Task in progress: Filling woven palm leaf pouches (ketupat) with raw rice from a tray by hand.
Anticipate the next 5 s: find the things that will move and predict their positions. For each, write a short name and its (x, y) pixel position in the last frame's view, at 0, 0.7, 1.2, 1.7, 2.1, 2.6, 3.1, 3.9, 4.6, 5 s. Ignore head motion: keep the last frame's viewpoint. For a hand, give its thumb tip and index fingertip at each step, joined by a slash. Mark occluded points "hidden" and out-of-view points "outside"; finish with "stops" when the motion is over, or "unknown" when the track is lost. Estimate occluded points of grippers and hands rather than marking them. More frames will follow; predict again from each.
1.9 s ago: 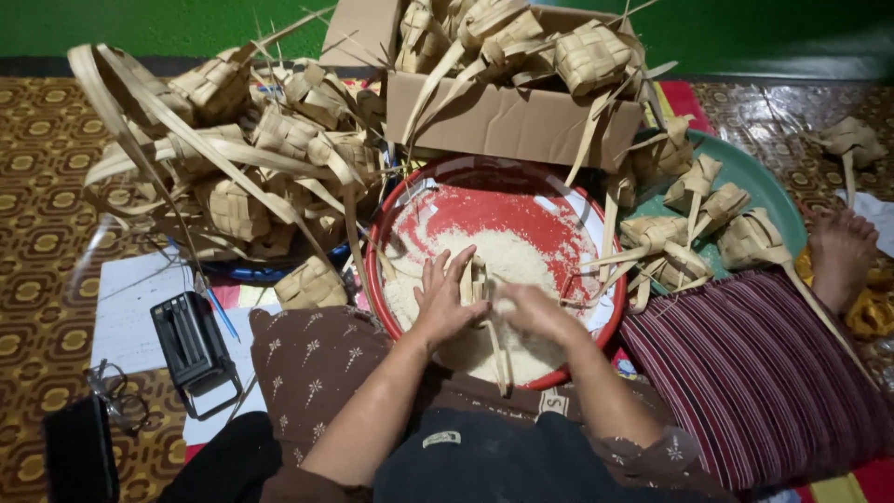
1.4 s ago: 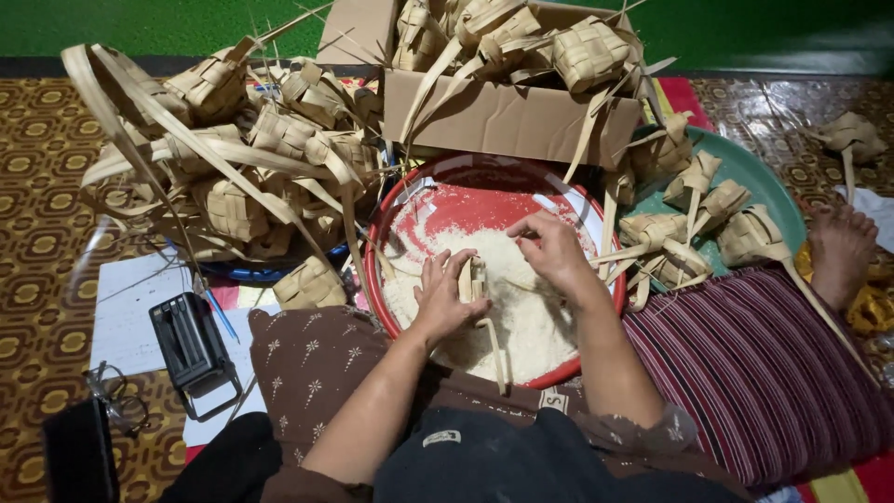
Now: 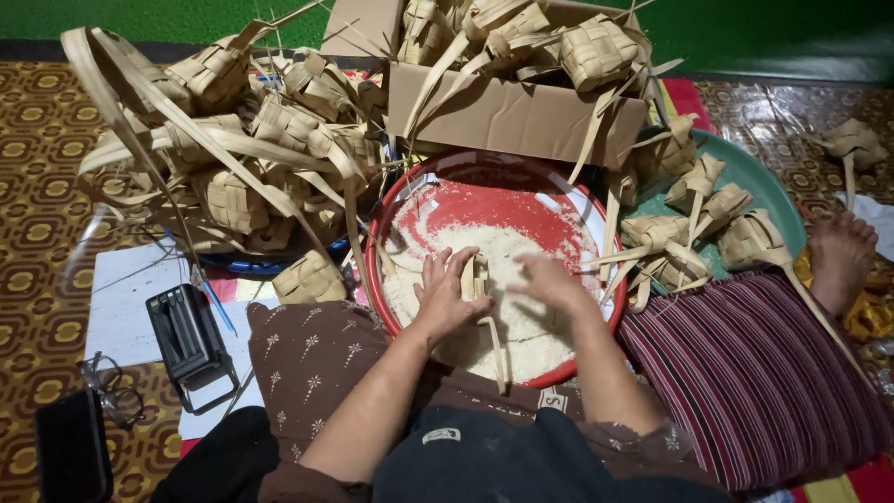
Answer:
right hand: (503, 295)/(512, 267) (514, 251)/(499, 246) (499, 323)/(496, 306) (513, 282)/(502, 266) (517, 251)/(506, 241) (506, 335)/(486, 316) (510, 249)/(496, 242) (513, 303)/(500, 292) (490, 305)/(504, 268) (499, 326)/(489, 317)

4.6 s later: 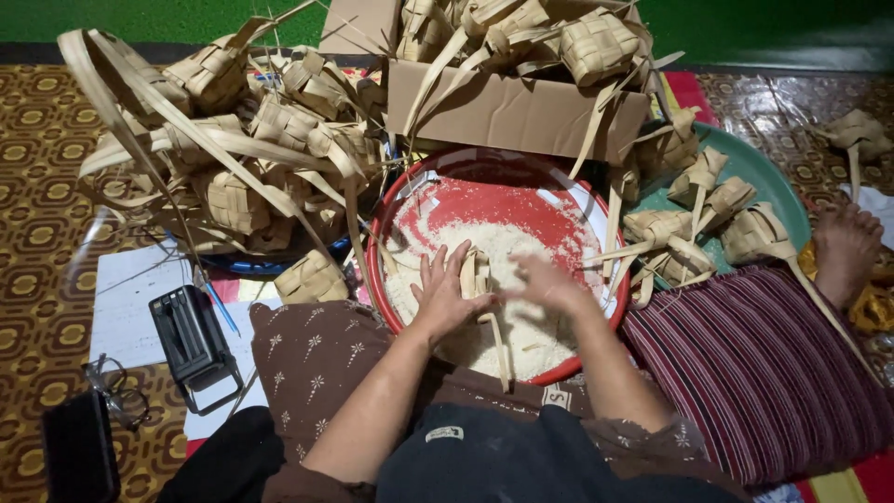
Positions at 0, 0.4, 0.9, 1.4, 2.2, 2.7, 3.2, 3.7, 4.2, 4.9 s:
woven palm leaf pouch: (475, 278) (475, 278) (474, 279) (458, 287) (467, 281) (479, 286) (552, 269) (498, 275) (498, 284) (506, 281)
left hand: (497, 303)/(471, 243) (497, 302)/(469, 244) (498, 317)/(473, 244) (449, 334)/(449, 251) (466, 327)/(450, 248) (485, 321)/(474, 260) (474, 280)/(424, 227) (521, 333)/(447, 234) (520, 321)/(490, 243) (526, 324)/(494, 215)
right hand: (491, 304)/(505, 266) (500, 324)/(490, 315) (479, 308)/(481, 292) (455, 330)/(443, 283) (460, 286)/(468, 247) (473, 302)/(468, 261) (577, 268)/(579, 221) (528, 264)/(509, 255) (521, 258)/(507, 234) (509, 343)/(511, 233)

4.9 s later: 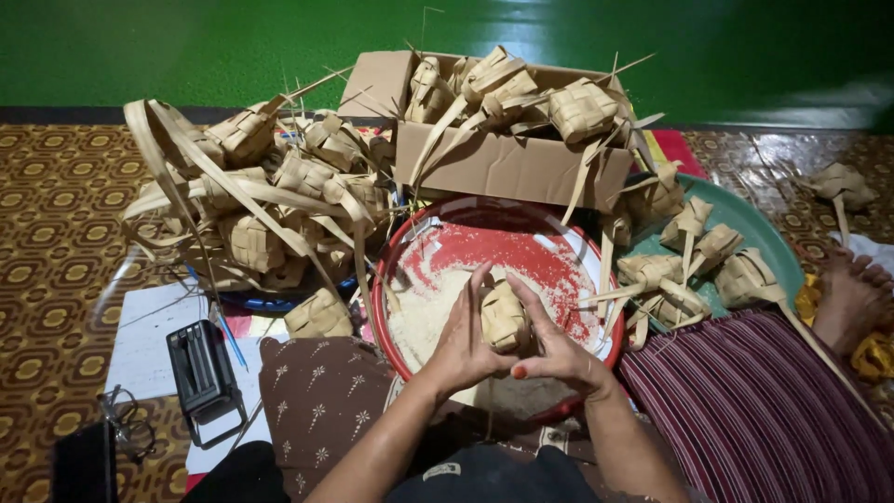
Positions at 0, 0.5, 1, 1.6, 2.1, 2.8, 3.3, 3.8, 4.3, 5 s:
woven palm leaf pouch: (504, 319) (508, 311) (506, 329) (492, 317) (493, 331) (499, 339) (496, 341) (496, 344) (500, 339) (665, 238)
left hand: (524, 360)/(493, 257) (532, 362)/(473, 267) (495, 352)/(508, 313) (501, 344)/(457, 272) (505, 359)/(486, 294) (501, 351)/(496, 322) (494, 340)/(490, 323) (515, 362)/(504, 303) (518, 359)/(506, 314) (510, 349)/(499, 302)
right hand: (508, 379)/(510, 274) (509, 339)/(516, 274) (524, 318)/(516, 276) (510, 322)/(509, 294) (500, 304)/(498, 290) (501, 303)/(496, 305) (503, 356)/(484, 326) (497, 334)/(489, 333) (498, 333)/(488, 316) (713, 182)/(704, 172)

